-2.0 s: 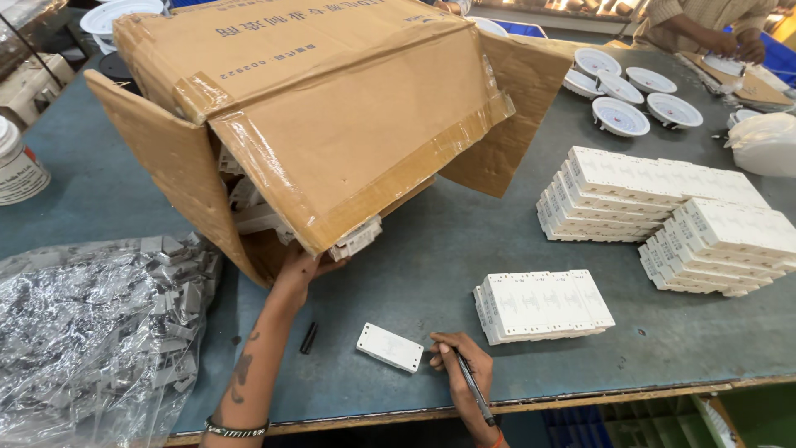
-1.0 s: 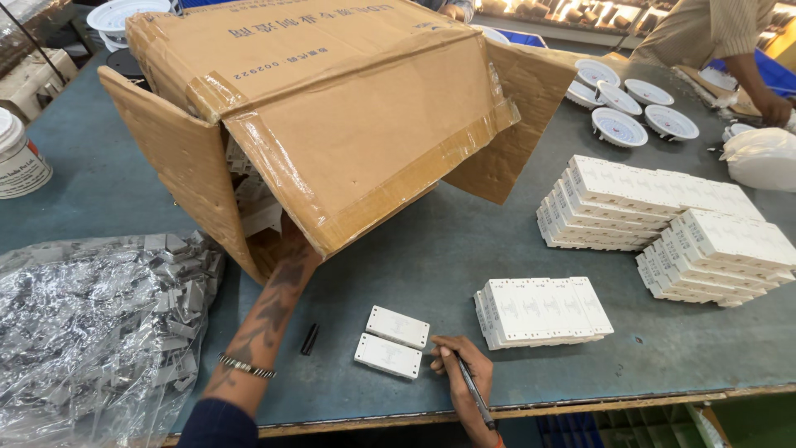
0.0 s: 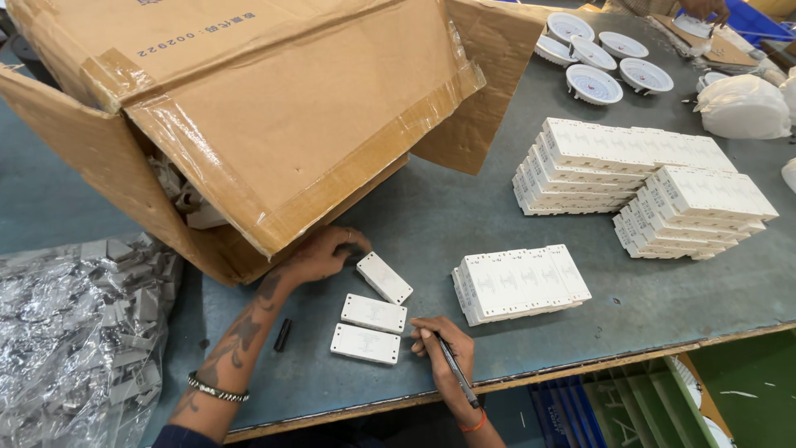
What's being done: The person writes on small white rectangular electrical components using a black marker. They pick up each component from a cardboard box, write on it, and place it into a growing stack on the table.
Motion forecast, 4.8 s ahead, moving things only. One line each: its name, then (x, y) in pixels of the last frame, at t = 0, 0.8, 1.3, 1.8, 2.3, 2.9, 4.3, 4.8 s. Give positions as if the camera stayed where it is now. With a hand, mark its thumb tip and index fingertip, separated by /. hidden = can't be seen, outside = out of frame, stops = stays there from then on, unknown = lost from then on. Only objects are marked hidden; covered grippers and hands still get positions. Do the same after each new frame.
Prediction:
white rectangular component: (384, 277) (377, 307) stops
white rectangular component: hidden hidden (318, 221) (377, 246) (386, 285) stops
white rectangular component: hidden hidden hidden hidden hidden hidden (406, 262) (391, 272)
left hand: (355, 254)/(372, 246) (292, 216)/(284, 198) (296, 213)/(294, 199) (373, 244)/(375, 230) (386, 264)/(384, 249) (285, 208)/(276, 197) (407, 262)/(408, 247) (382, 276)/(382, 243)

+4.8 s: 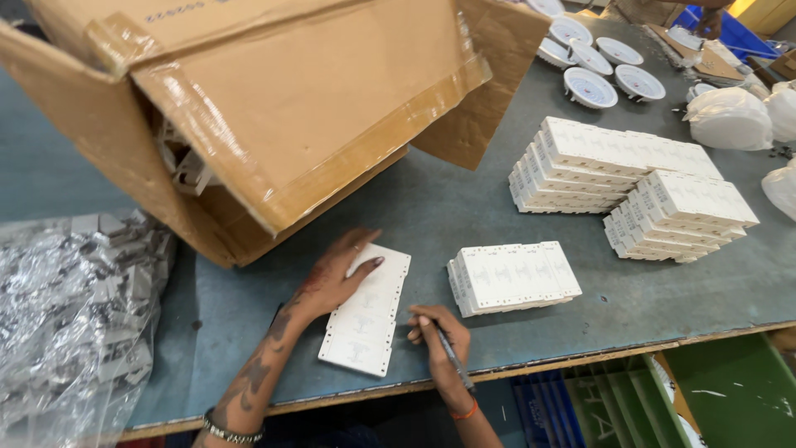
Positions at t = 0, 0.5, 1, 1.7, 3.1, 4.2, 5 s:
black marker pen: (453, 357) (456, 302) (443, 285) (404, 346) (408, 347) (411, 340) (415, 311)
white rectangular component: (369, 306) (369, 306) (372, 304) (347, 301) stops
white rectangular component: (378, 284) (378, 284) (377, 281) (352, 277) stops
left hand: (377, 265)/(378, 232) (336, 308)/(327, 260) (353, 263)/(348, 235) (354, 366)/(348, 317) (357, 367)/(357, 323) (357, 366)/(357, 323) (357, 365)/(347, 312)
right hand: (423, 317)/(411, 308) (442, 262)/(435, 246) (425, 247)/(420, 232) (362, 355)/(361, 349) (369, 354)/(375, 352) (369, 345)/(375, 346) (381, 319)/(379, 319)

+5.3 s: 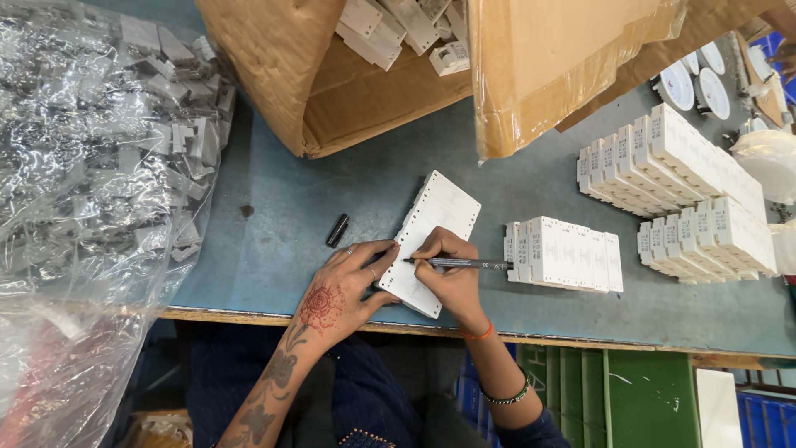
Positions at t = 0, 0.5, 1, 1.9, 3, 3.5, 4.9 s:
black marker pen: (459, 263) (460, 267) (460, 265) (459, 262) (462, 240) stops
left hand: (395, 299)/(397, 249) (396, 300)/(398, 250) (395, 301)/(398, 250) (395, 300)/(396, 251) (394, 258)/(406, 224) stops
right hand: (418, 262)/(420, 262) (418, 262)/(420, 262) (417, 261)/(419, 260) (419, 256)/(420, 255) (423, 239)/(424, 238) (424, 237)/(425, 238) (426, 230)/(426, 230)

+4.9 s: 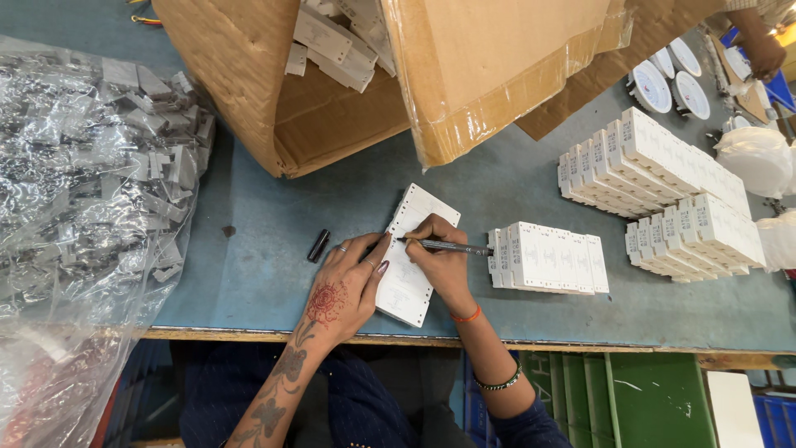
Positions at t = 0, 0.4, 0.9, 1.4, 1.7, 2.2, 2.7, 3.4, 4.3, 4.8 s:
black marker pen: (445, 245) (462, 236) (452, 226) (453, 228) (453, 228) (455, 227) (455, 226) (456, 225) (454, 208) (457, 209)
left hand: (378, 268)/(388, 236) (381, 256)/(390, 222) (387, 246)/(394, 218) (386, 248)/(395, 217) (387, 248)/(395, 219) (387, 246)/(396, 218) (386, 246)/(395, 218) (387, 242)/(394, 218) (397, 221)/(403, 198) (398, 220)/(402, 200)
right hand: (410, 242)/(410, 241) (426, 231)/(423, 231) (418, 226)/(417, 225) (418, 227)/(417, 225) (419, 227)/(417, 226) (421, 224)/(418, 221) (419, 223)/(418, 222) (423, 221)/(421, 219) (422, 205)/(421, 205) (424, 205)/(423, 206)

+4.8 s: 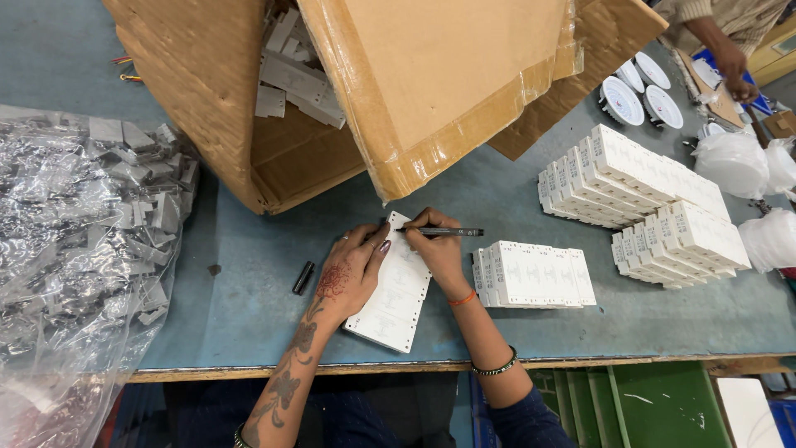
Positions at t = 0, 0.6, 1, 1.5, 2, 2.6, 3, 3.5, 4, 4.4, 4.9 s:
black marker pen: (442, 231) (443, 231) (442, 230) (441, 229) (452, 228) (431, 258) (438, 266) (431, 259) (527, 280) (599, 303) (608, 314)
white rectangular component: (381, 331) (381, 331) (381, 331) (381, 331) (381, 331) (379, 330) (356, 325) (343, 313) (404, 286) (509, 280) (516, 272)
white rectangular component: (389, 307) (389, 307) (389, 307) (389, 307) (389, 307) (386, 304) (370, 302) (360, 294) (430, 272) (529, 280) (541, 275)
white rectangular component: (398, 285) (398, 285) (398, 285) (398, 285) (398, 285) (393, 280) (384, 280) (377, 276) (456, 259) (548, 278) (564, 277)
white rectangular component: (405, 263) (405, 263) (405, 263) (405, 263) (405, 263) (402, 257) (402, 260) (396, 259) (486, 245) (568, 278) (584, 279)
white rectangular component: (399, 229) (399, 229) (399, 229) (399, 229) (399, 229) (405, 233) (414, 238) (411, 240) (511, 228) (588, 276) (603, 282)
left hand: (383, 247)/(387, 226) (383, 247)/(387, 226) (382, 247)/(387, 227) (382, 247)/(387, 226) (381, 242)/(387, 218) (377, 393)/(352, 339) (378, 383)/(319, 322) (369, 372)/(313, 307) (407, 354)/(363, 265) (514, 354)/(487, 257) (505, 347)/(487, 261)
right hand: (410, 230)/(409, 231) (411, 227)/(409, 228) (411, 228)/(409, 228) (411, 226)/(409, 224) (423, 222)/(419, 223) (426, 240)/(412, 220) (436, 260)/(426, 230) (426, 239)/(417, 231) (527, 247)/(523, 224) (600, 282)/(595, 270) (612, 288)/(609, 276)

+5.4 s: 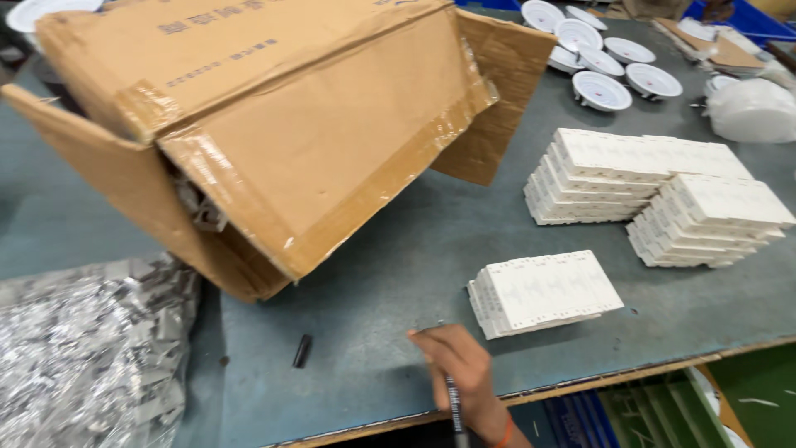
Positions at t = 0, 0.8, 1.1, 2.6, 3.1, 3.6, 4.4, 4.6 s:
black marker pen: (454, 404) (426, 380) (426, 362) hidden hidden (421, 365) (431, 357) (434, 345)
large cardboard box: (284, 122) (297, 117) (302, 119) (296, 112) stops
left hand: (410, 356)/(391, 338) (350, 259)/(340, 228) (330, 245)/(337, 230) unknown
right hand: (434, 353)/(416, 332) (406, 337)/(393, 324) (412, 329)/(399, 319) unknown

